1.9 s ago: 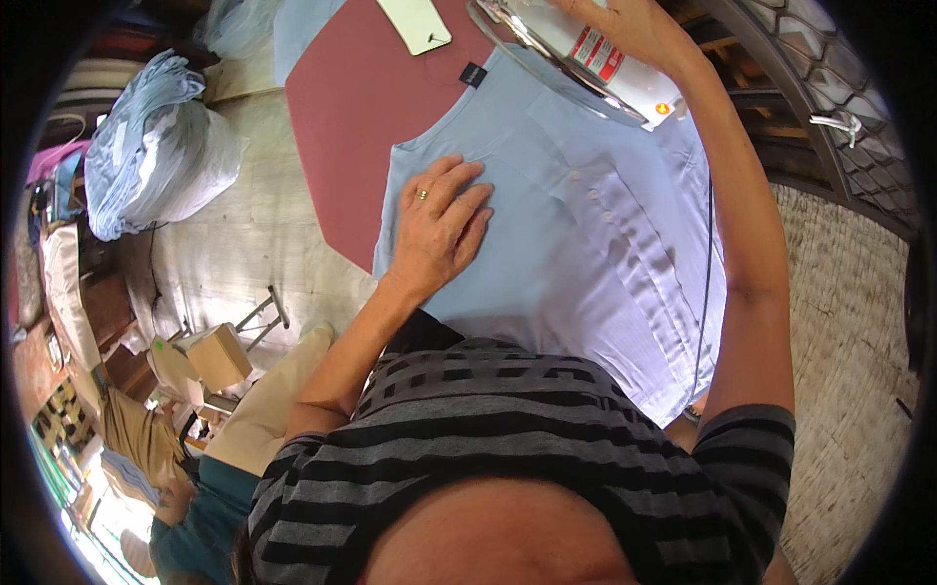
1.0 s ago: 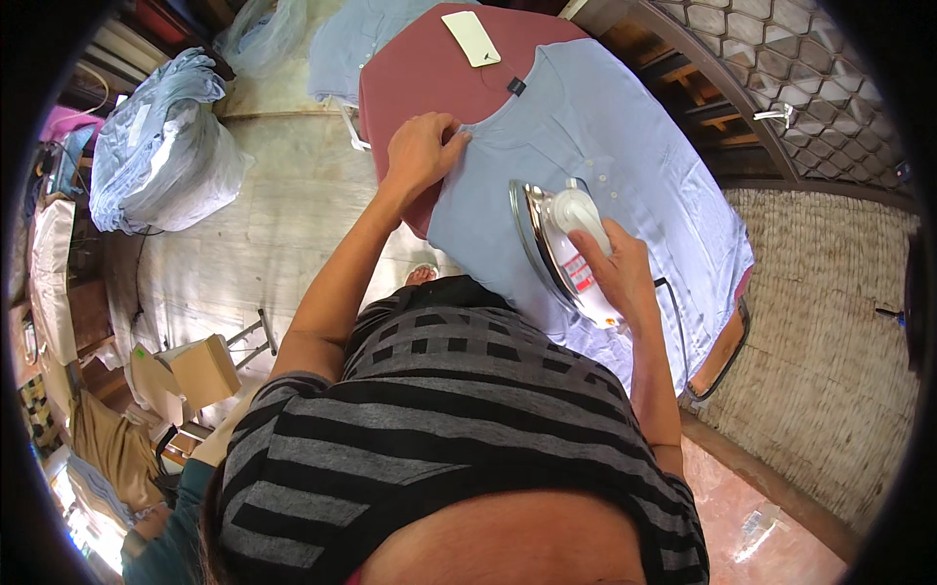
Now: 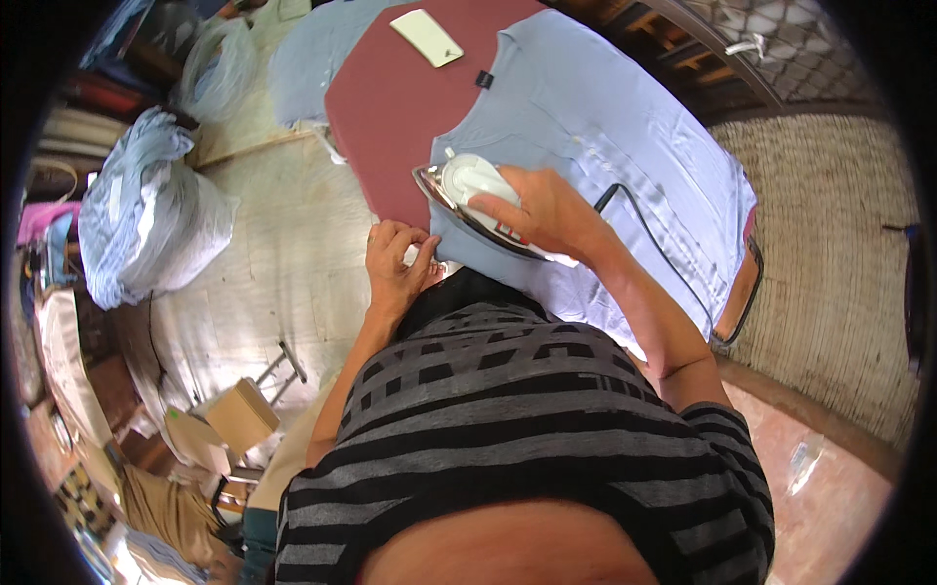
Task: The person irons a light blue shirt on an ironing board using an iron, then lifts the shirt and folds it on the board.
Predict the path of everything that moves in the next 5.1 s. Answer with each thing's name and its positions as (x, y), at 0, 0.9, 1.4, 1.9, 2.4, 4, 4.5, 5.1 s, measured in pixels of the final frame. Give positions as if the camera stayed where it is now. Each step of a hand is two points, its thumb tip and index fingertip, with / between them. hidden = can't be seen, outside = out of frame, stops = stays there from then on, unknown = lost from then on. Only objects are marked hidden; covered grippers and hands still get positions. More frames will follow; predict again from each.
white clothes iron: (490, 209) (494, 158) (493, 158) (676, 254) (679, 202) (753, 312) (742, 330) (738, 304)
light blue shirt with white tag: (593, 183) (594, 176) (600, 187) (583, 190) (583, 190) (583, 190) (583, 190) (569, 199)
left hand: (436, 239)/(426, 239) (433, 238)/(426, 236) (422, 237)/(416, 232) (538, 108)/(523, 99) (531, 77)/(516, 79) (599, 217)/(613, 177) (578, 266)/(573, 254) (531, 304)/(516, 302)
right hand: (474, 202)/(493, 196) (484, 130)/(509, 146) (479, 130)/(501, 143) (694, 234)/(684, 250) (681, 184)/(679, 183) (782, 290)/(763, 304) (766, 309)/(755, 322) (762, 288)/(756, 293)

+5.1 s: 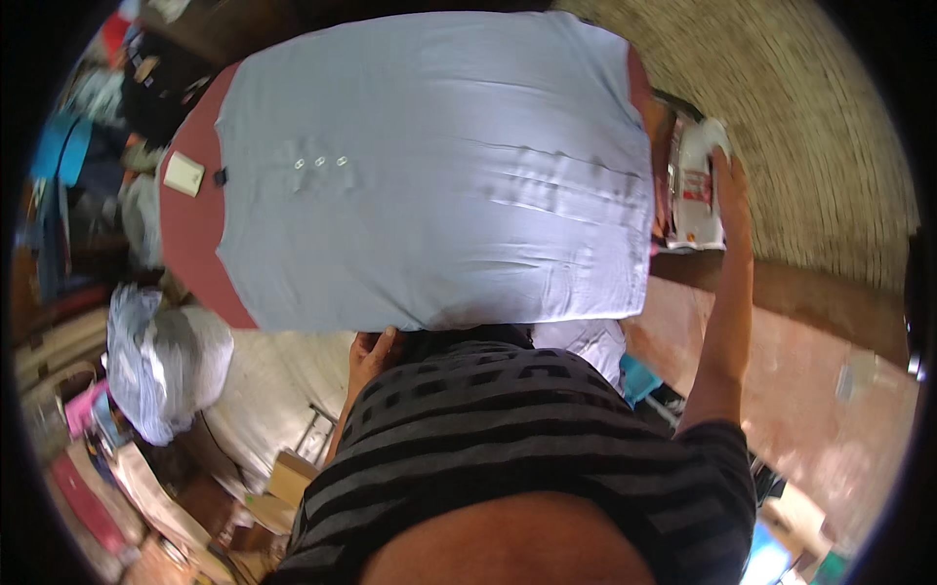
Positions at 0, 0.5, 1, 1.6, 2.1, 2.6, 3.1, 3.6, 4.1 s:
light blue shirt with white tag: (432, 175) (435, 171) (399, 170) (317, 196) (307, 192) (566, 357) (591, 442) (620, 445) (602, 462)
left hand: (387, 325)/(391, 322) (400, 336)/(404, 325) (264, 387)/(250, 326) (148, 344)/(146, 305) (131, 309)/(107, 271) (241, 213)/(233, 118) (573, 347)/(593, 312) (582, 453)/(609, 432) (563, 410)/(580, 392)
right hand: (716, 150)/(717, 158) (556, 70)/(569, 40) (462, 40)/(471, 10) (369, 69)/(387, 63) (566, 78)/(559, 57) (754, 501)/(760, 489) (668, 564)/(671, 557) (692, 534)/(695, 534) (680, 541)/(686, 536)

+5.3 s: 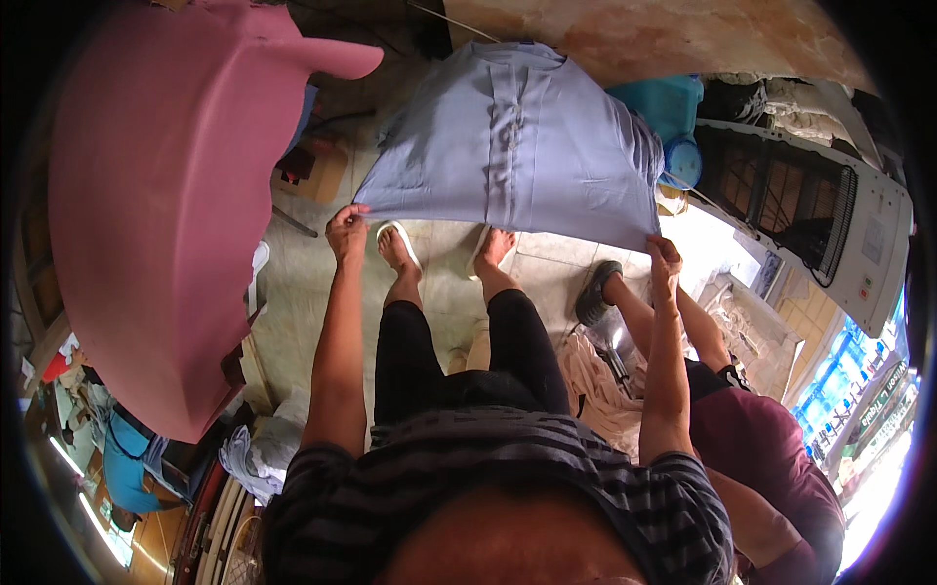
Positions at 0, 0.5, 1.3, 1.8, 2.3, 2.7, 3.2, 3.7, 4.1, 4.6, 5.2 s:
light blue shirt with white tag: (508, 154) (505, 126) (487, 124) (481, 127) (485, 146) (219, 282) stops
light blue shirt with navy tag: (106, 461) (106, 461) (106, 461) (106, 461) (106, 461) (106, 461) (106, 461) (106, 461) (151, 410) (149, 418) (100, 454)
left hand: (358, 217)/(365, 208) (507, 241)/(506, 208) (527, 260)/(539, 229) (529, 257)/(542, 229) (501, 230)/(520, 206) (407, 316)/(409, 282) (148, 370)/(135, 366) (198, 419)/(198, 418) (204, 374)/(207, 370) (204, 383)/(208, 381) (97, 500)/(96, 494)
right hand: (649, 244)/(646, 237) (567, 112)/(567, 97) (543, 77)/(542, 70) (524, 72)/(518, 61) (531, 63)/(535, 54) (392, 206)/(374, 199) (140, 250)/(123, 257) (147, 229)/(138, 220) (143, 221)/(137, 197) (141, 227)/(136, 193) (86, 376)/(68, 376)

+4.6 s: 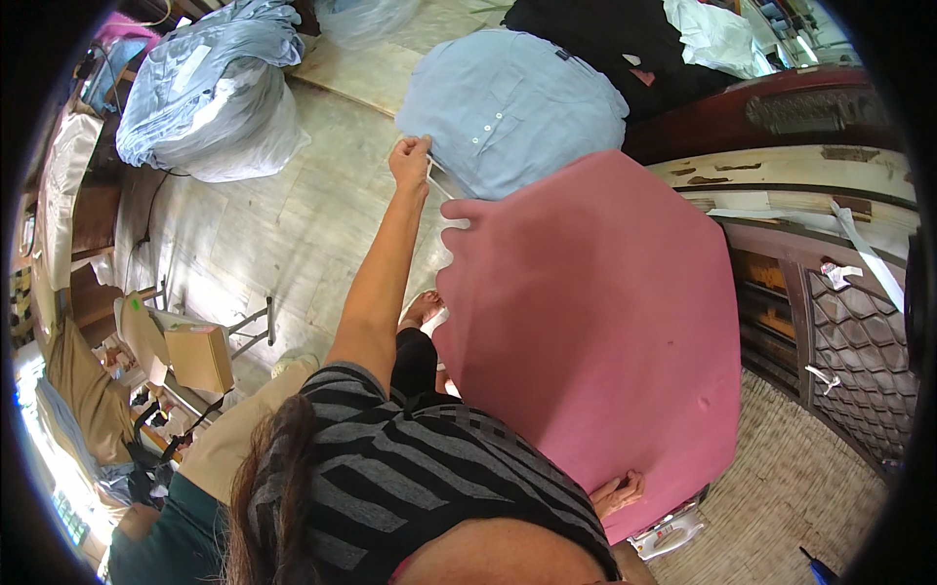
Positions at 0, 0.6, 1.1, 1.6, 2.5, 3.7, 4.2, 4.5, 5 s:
light blue shirt with navy tag: (509, 114) (653, 41) (704, 293) (633, 369) (644, 393) (722, 292) (700, 344) (683, 375) (652, 426)
right hand: (617, 478)/(629, 473) (687, 366)/(728, 353) (744, 412)/(783, 406) (726, 419)/(748, 415) (675, 466)/(674, 462) unknown

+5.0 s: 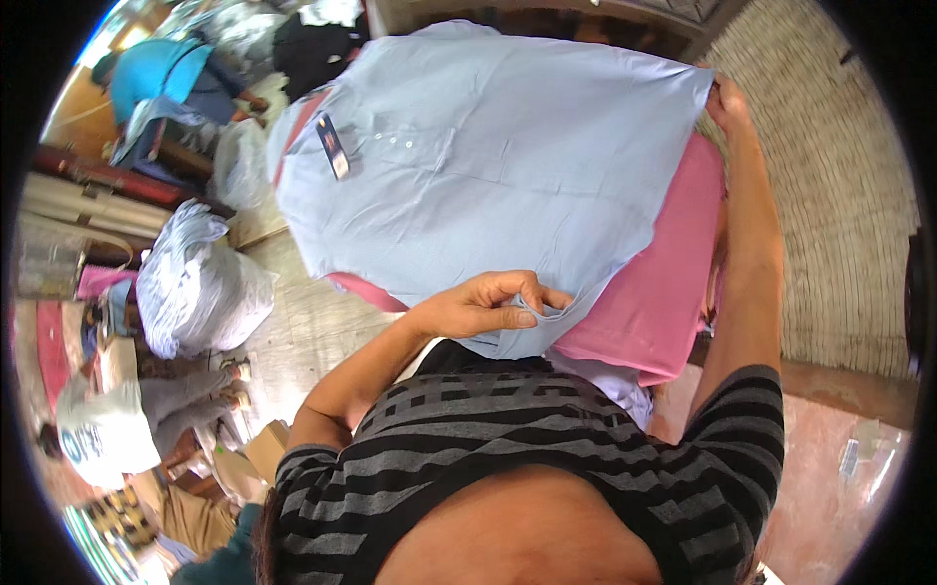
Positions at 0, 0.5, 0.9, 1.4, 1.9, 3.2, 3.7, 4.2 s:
light blue shirt with navy tag: (490, 175) (495, 208) (507, 193) stops
left hand: (534, 325)/(537, 326) (594, 355)/(610, 345) (386, 209)/(391, 195) (360, 204)/(354, 187) (234, 250)/(226, 232) (94, 459)/(84, 458) unknown
right hand: (703, 63)/(693, 61) (693, 126)/(711, 107) (672, 267)/(692, 252) (681, 282)/(699, 277) (693, 285)/(704, 281) (689, 284)/(701, 283) (682, 283)/(693, 277) (676, 282)/(686, 278)

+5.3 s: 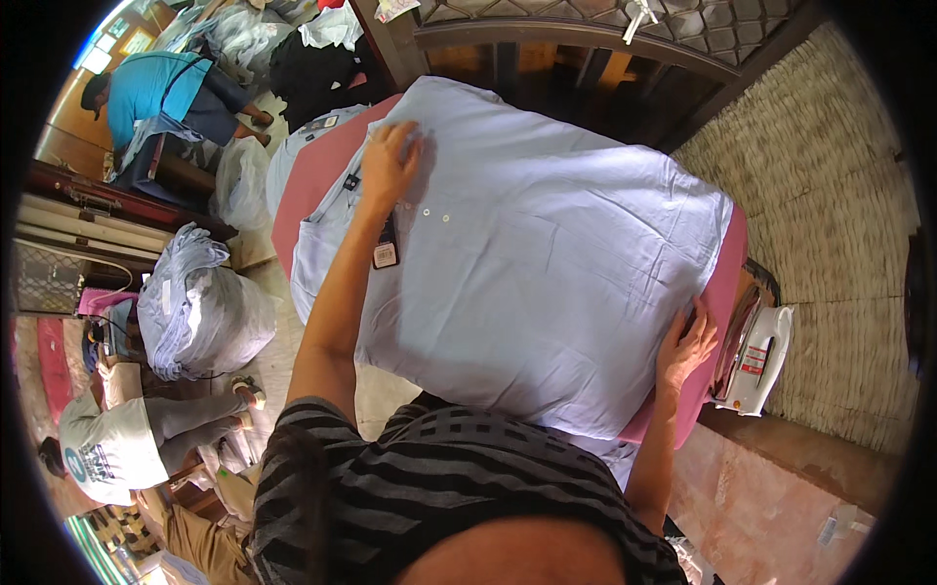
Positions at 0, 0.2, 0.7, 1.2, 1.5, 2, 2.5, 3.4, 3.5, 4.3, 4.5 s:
light blue shirt with navy tag: (527, 256) (522, 243) (514, 239) (515, 241) (518, 245) (507, 236) (501, 232) (579, 292) stops
left hand: (425, 141)/(416, 125) (429, 105)/(406, 90) (414, 93)/(392, 72) (418, 103)/(397, 107) (417, 104)/(399, 108) (419, 103)/(402, 108) (413, 103)/(394, 109) (582, 263)/(598, 230) (590, 270)/(608, 236) (590, 256)/(609, 223) (591, 254)/(607, 221)
right hand: (680, 313)/(698, 298) (687, 313)/(703, 300) (697, 319)/(712, 308) (702, 314)/(717, 305) (705, 314)/(718, 305) (706, 316)/(717, 306) (704, 319)/(717, 309) (667, 326)/(687, 318) (635, 376)/(655, 369) (473, 469)/(471, 466) (506, 460)/(506, 457)

